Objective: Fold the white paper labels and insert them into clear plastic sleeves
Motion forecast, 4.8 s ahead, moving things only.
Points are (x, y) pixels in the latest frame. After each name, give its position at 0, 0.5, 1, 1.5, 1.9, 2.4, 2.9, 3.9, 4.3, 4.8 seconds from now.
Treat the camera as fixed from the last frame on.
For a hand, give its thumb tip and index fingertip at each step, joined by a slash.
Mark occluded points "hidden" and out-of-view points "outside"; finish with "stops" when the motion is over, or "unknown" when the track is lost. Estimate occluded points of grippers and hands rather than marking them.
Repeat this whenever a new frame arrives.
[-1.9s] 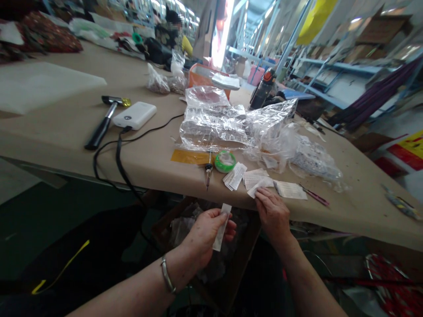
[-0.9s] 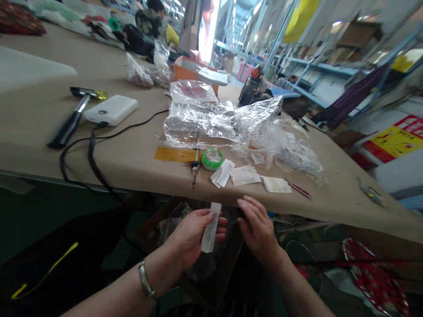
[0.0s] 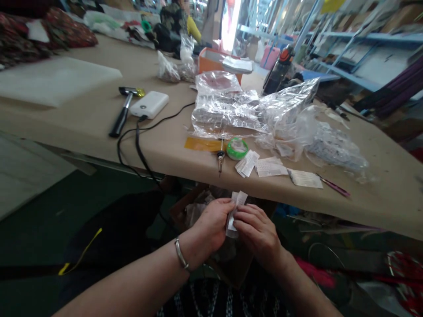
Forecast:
white paper label set: (235, 213) (230, 213) (233, 223) (237, 235) (231, 226) (229, 225) (222, 215) (219, 182) (219, 180) (217, 185)
left hand: (242, 205)/(243, 204) (236, 204)/(236, 205) (241, 208)/(246, 212) (250, 221)/(252, 229) (242, 214)/(243, 221) (238, 213)/(241, 220) (229, 204)/(232, 211) (216, 180)/(220, 184) (216, 178)/(220, 182) (215, 183)/(218, 186)
right hand: (242, 230)/(233, 227) (234, 232)/(226, 230) (248, 216)/(246, 202) (244, 227)/(239, 218) (241, 215)/(237, 199) (237, 214)/(233, 199) (230, 200)/(232, 203) (223, 182)/(222, 184) (223, 180)/(222, 183) (228, 187)/(227, 186)

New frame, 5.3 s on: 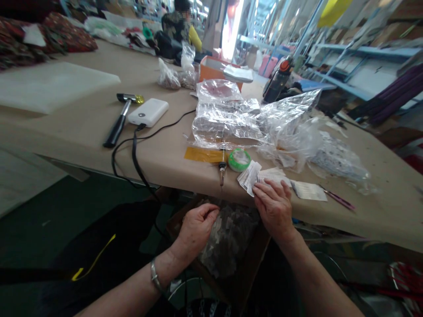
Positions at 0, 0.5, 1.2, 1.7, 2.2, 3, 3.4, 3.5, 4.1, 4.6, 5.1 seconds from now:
white paper label set: hidden (242, 215) (247, 224) (246, 228) (244, 233) (242, 227) (240, 229) (239, 230) (247, 254) (239, 245) (233, 241)
left hand: (220, 211)/(223, 213) (250, 207)/(250, 208) (254, 213)/(258, 214) (256, 219)/(260, 219) (251, 217)/(255, 221) (249, 219)/(249, 221) (252, 223)/(253, 227) (252, 223)/(252, 227) (263, 236)/(266, 241) (254, 230)/(253, 242) (246, 224)/(248, 234)
right hand: (256, 195)/(251, 189) (257, 224)/(250, 213) (257, 228)/(251, 227) (250, 244)/(243, 247) (300, 207)/(302, 194) (244, 249)/(234, 248) (242, 253)/(233, 253) (242, 255)/(233, 253) (258, 251)/(246, 232) (249, 232)/(243, 213) (244, 224)/(241, 211)

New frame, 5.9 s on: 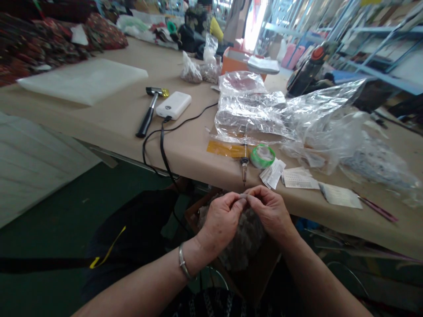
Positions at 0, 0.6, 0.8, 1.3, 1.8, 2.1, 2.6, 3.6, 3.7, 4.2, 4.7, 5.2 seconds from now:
white paper label set: hidden hidden hidden hidden hidden hidden (270, 210) (271, 220) (275, 220) (272, 225) stops
left hand: (246, 199)/(250, 204) (241, 189)/(244, 195) (241, 188)/(244, 195) (241, 190)/(244, 198) (235, 197)/(236, 191) (247, 206)/(249, 211) (279, 206)/(277, 207) (278, 210)/(283, 214) (284, 212)/(288, 215) (283, 213)/(287, 218) (277, 216)/(280, 221) (282, 220)/(285, 219)
right hand: (247, 198)/(246, 200) (248, 191)/(246, 193) (247, 190)/(246, 192) (247, 193)/(246, 193) (273, 196)/(273, 181) (282, 196)/(274, 191) (279, 229)/(271, 230) (302, 210)/(295, 205) (291, 222)/(283, 219) (294, 228)/(293, 213) (343, 216)/(335, 205) (277, 241)/(267, 237)

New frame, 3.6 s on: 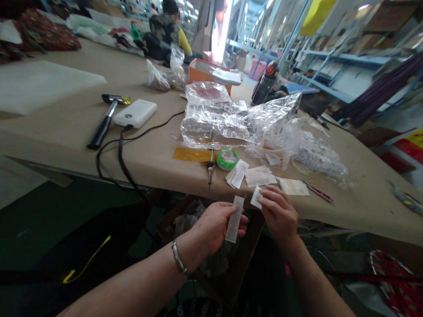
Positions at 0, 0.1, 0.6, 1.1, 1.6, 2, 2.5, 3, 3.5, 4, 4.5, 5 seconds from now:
white paper label set: (235, 218) (237, 217) (234, 223) (233, 226) (233, 225) (230, 226) (233, 235) (233, 248) (227, 240) (225, 243) (224, 245) (222, 238)
left hand: (240, 208)/(245, 210) (244, 209)/(248, 211) (243, 210)/(247, 214) (240, 213)/(243, 217) (242, 216)/(245, 215) (239, 213)/(238, 217) (242, 219)/(246, 226) (248, 235)/(248, 247) (238, 229)/(239, 236) (236, 231)/(238, 237) (235, 232)/(237, 236) (229, 223)/(235, 224)
right hand: (260, 204)/(253, 201) (250, 217)/(243, 215) (254, 221)/(251, 209) (295, 204)/(289, 196) (238, 237)/(229, 234) (234, 239)/(224, 236) (246, 224)/(242, 210) (243, 240)/(235, 230) (238, 225)/(234, 210) (234, 227)/(227, 215) (233, 229)/(227, 214) (226, 248)/(230, 209)

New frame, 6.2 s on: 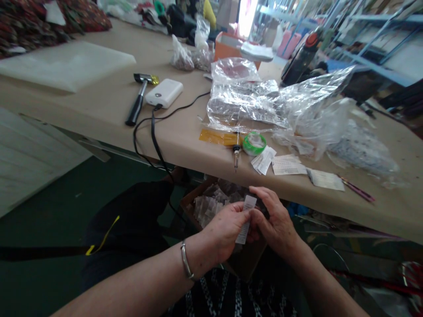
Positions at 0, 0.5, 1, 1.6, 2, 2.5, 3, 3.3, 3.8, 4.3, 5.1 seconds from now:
white paper label set: (246, 219) (248, 226) (247, 228) (233, 211) (234, 186) (235, 178) (235, 175) (235, 172) hidden hidden hidden
left hand: (260, 210)/(261, 215) (263, 215)/(261, 228) (261, 217)/(259, 231) (244, 201)/(245, 211) (236, 188)/(241, 191) (232, 175)/(235, 181) (232, 173)/(234, 179) (232, 170)/(234, 177) (220, 179)/(224, 174) (226, 188)/(229, 191) (263, 183)/(266, 187)
right hand: (252, 209)/(248, 191) (258, 219)/(241, 204) (256, 218)/(246, 210) (241, 195)/(243, 200) (238, 184)/(240, 187) (239, 178)/(239, 180) (238, 175)/(238, 177) (239, 173)/(238, 175) (257, 163)/(252, 159) (268, 162)/(268, 162) (266, 208)/(258, 202)

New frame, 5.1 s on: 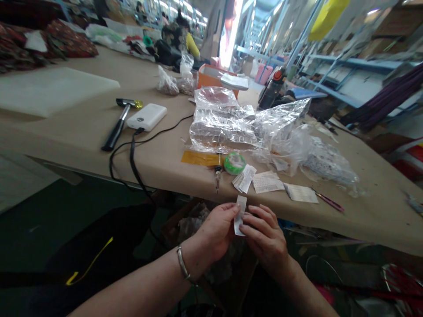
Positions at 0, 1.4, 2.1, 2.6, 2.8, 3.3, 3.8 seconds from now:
white paper label set: (240, 216) (242, 225) (241, 227) (234, 222) (234, 224) (238, 243) (236, 252)
left hand: (244, 205)/(247, 208) (250, 213)/(254, 216) (249, 214)/(251, 217) (244, 215)/(243, 217) (244, 216)/(244, 219) (246, 225)/(252, 230) (248, 235)/(252, 240)
right hand: (248, 230)/(240, 225) (276, 219)/(281, 201) (272, 228)/(267, 223) (238, 243)/(228, 241) (238, 246)/(228, 240) (246, 234)/(239, 213) (247, 241)/(237, 232)

